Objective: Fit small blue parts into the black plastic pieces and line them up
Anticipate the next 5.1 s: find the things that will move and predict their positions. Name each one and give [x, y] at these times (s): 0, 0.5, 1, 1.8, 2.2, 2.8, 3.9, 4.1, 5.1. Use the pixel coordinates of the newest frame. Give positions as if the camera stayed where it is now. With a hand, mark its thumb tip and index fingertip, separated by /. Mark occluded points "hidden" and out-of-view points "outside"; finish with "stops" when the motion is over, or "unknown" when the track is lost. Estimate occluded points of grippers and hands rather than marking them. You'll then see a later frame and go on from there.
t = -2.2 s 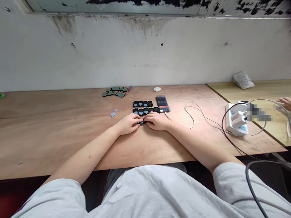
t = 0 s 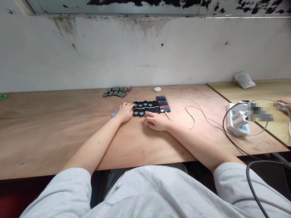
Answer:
black plastic piece: [157, 110] hidden hidden hidden [144, 127] [142, 124] stops
small blue part: [116, 111] hidden hidden hidden hidden [141, 124] [143, 123] stops
left hand: [132, 109]/[135, 105] [125, 109]/[125, 104] [118, 111]/[119, 111] [119, 109]/[122, 107] [128, 112]/[131, 113] [140, 122]/[141, 120] [141, 126]/[144, 126] [142, 125]/[143, 127] [141, 125]/[145, 123]
right hand: [148, 123]/[145, 124] [150, 115]/[150, 116] [151, 112]/[154, 113] [146, 125]/[149, 128] [146, 125]/[144, 125] [146, 126]/[145, 124] stops

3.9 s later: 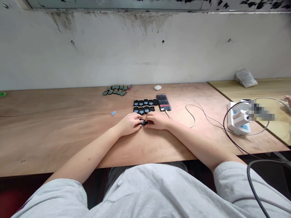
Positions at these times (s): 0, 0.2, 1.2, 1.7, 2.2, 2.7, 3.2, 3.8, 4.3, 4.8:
black plastic piece: [144, 123] [144, 123] [144, 121] [144, 121] [143, 120] [137, 109] [131, 110] [135, 110] stops
small blue part: [142, 122] [143, 122] [143, 122] [143, 121] [142, 120] hidden hidden [136, 112] stops
left hand: [141, 125]/[144, 124] [142, 124]/[143, 125] [140, 124]/[145, 121] [141, 123]/[144, 121] [140, 121]/[144, 121] [134, 113]/[135, 112] [132, 114]/[132, 112] [133, 115]/[134, 112] [133, 116]/[134, 113] [119, 110]/[119, 108]
right hand: [145, 126]/[145, 123] [145, 126]/[146, 123] [145, 125]/[146, 122] [146, 125]/[146, 122] [146, 123]/[147, 122] [148, 119]/[144, 112] [148, 120]/[145, 119] [147, 120]/[147, 122] [148, 120]/[147, 121] [150, 111]/[151, 108]

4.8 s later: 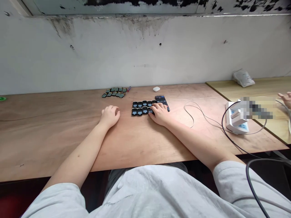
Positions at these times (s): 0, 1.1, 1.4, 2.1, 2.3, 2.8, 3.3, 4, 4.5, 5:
black plastic piece: [154, 102] hidden hidden [142, 123] [142, 123] [141, 123] [143, 122] [144, 122] [138, 114] [127, 105]
small blue part: hidden hidden hidden hidden hidden [140, 122] hidden hidden [136, 114] [136, 111]
left hand: [118, 112]/[118, 110] [115, 113]/[114, 114] [120, 111]/[120, 111] [140, 121]/[140, 122] [139, 122]/[142, 123] [139, 125]/[143, 123] [139, 125]/[143, 125] [141, 127]/[143, 125] [134, 117]/[137, 116] [129, 108]/[128, 107]
right hand: [149, 113]/[150, 109] [150, 111]/[153, 112] [147, 117]/[149, 121] [145, 125]/[143, 124] [144, 125]/[142, 123] [144, 125]/[142, 122] [144, 125]/[142, 122] [145, 124]/[141, 121] [146, 121]/[140, 114] [141, 132]/[141, 132]

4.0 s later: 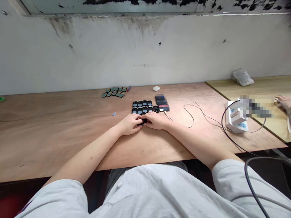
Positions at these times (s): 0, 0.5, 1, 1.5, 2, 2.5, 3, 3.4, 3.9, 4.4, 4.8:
black plastic piece: [144, 121] [138, 113] [127, 104] [133, 104] stops
black plastic piece: [156, 109] [156, 109] [156, 109] hidden hidden hidden hidden [142, 120] stops
small blue part: hidden [137, 113] [136, 110] [135, 107] [135, 105] stops
small blue part: [114, 114] [114, 114] [114, 114] [114, 114] [114, 114] [114, 114] [115, 113] [116, 113] [125, 116] [133, 119] [141, 121]
small blue part: [135, 105] [135, 105] [135, 105] [137, 105] [140, 104] stops
left hand: [141, 126]/[143, 125] [135, 116]/[137, 116] [129, 107]/[128, 107] [133, 108]/[132, 105] [134, 109]/[134, 105] [133, 109]/[133, 104] [112, 113]/[115, 111] [115, 115]/[116, 114] [131, 116]/[134, 113] [141, 119]/[141, 120] [139, 122]/[143, 120]
right hand: [145, 124]/[142, 120] [146, 121]/[141, 114] [141, 131]/[142, 131] [150, 114]/[153, 112] [149, 113]/[154, 112] [150, 112]/[154, 112] [148, 114]/[152, 117] [144, 122]/[145, 121] stops

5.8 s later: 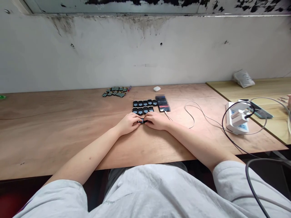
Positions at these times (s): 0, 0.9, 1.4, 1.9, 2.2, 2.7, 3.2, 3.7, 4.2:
black plastic piece: [140, 111] [140, 111] [142, 111] [145, 110] stops
black plastic piece: [145, 110] [145, 110] [147, 109] [150, 108] stops
black plastic piece: [151, 110] [151, 110] [152, 109] [155, 108] hidden hidden hidden [156, 108] [156, 108]
black plastic piece: [142, 122] [127, 109] [131, 110] [135, 111] stops
black plastic piece: [135, 111] [135, 111] [136, 111] [140, 111] stops
small blue part: [135, 111] [135, 111] [136, 112] [140, 112] stops
small blue part: [142, 122] hidden hidden [135, 112] stops
left hand: [140, 123]/[143, 122] [125, 112]/[126, 112] [132, 115]/[132, 113] [134, 118]/[135, 113] stops
right hand: [146, 123]/[144, 122] [148, 120]/[144, 118] [147, 121]/[144, 121] [147, 120]/[145, 121] [148, 114]/[151, 108] [147, 113]/[152, 106] [149, 113]/[154, 110] [152, 110]/[155, 112] [152, 110]/[154, 113]

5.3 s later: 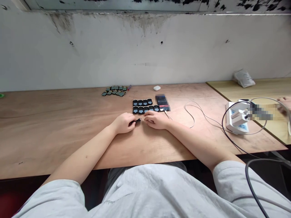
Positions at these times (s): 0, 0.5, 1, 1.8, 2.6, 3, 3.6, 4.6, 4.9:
black plastic piece: [138, 121] [122, 108] [122, 104] [132, 103] [135, 102] stops
black plastic piece: [156, 108] [156, 108] [156, 108] [156, 108] hidden hidden [138, 122] [117, 106] [117, 105]
left hand: [136, 124]/[136, 123] [119, 107]/[120, 109] [120, 105]/[119, 106] [134, 106]/[133, 104] [125, 112]/[127, 106] [117, 108]/[115, 106] [141, 126]/[142, 119] [114, 104]/[115, 105] [113, 103]/[115, 104]
right hand: [147, 122]/[144, 123] [147, 121]/[145, 122] [147, 121]/[146, 122] [147, 121]/[146, 122] [151, 110]/[154, 108] [150, 111]/[153, 111] [142, 128]/[140, 126] [147, 122]/[144, 123] [147, 122]/[144, 123]

